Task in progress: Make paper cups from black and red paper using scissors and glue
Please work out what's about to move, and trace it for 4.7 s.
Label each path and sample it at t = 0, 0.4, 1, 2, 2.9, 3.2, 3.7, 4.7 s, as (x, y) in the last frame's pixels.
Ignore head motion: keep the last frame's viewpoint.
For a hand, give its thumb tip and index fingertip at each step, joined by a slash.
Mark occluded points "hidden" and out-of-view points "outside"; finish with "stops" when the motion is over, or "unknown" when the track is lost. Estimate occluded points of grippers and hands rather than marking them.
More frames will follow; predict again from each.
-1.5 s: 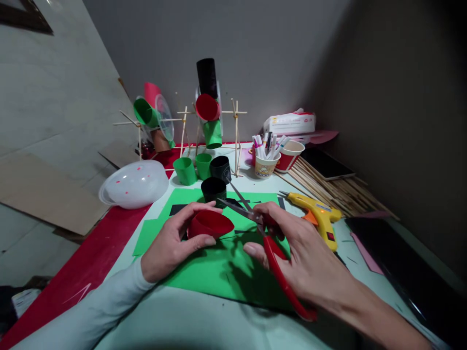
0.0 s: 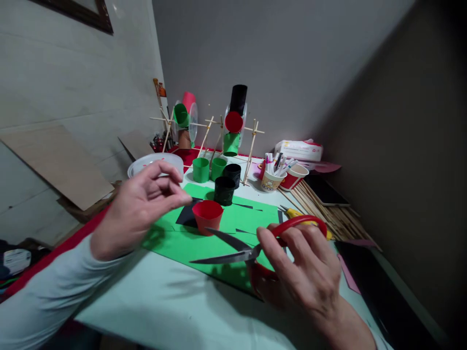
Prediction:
red paper cup: (208, 217) (208, 217) (208, 217) (220, 225) (229, 242) (228, 239) (219, 233) (207, 221)
red-handled scissors: (257, 255) (272, 230) (277, 225) (264, 232) (264, 237) (265, 236) (266, 232) (252, 245)
right hand: (260, 250)/(253, 229) (262, 224)/(268, 210) (260, 215)/(268, 209) (246, 228)/(249, 222) (235, 240)/(250, 221) (238, 235)/(252, 220) (244, 229)/(251, 223) (245, 264)/(252, 255)

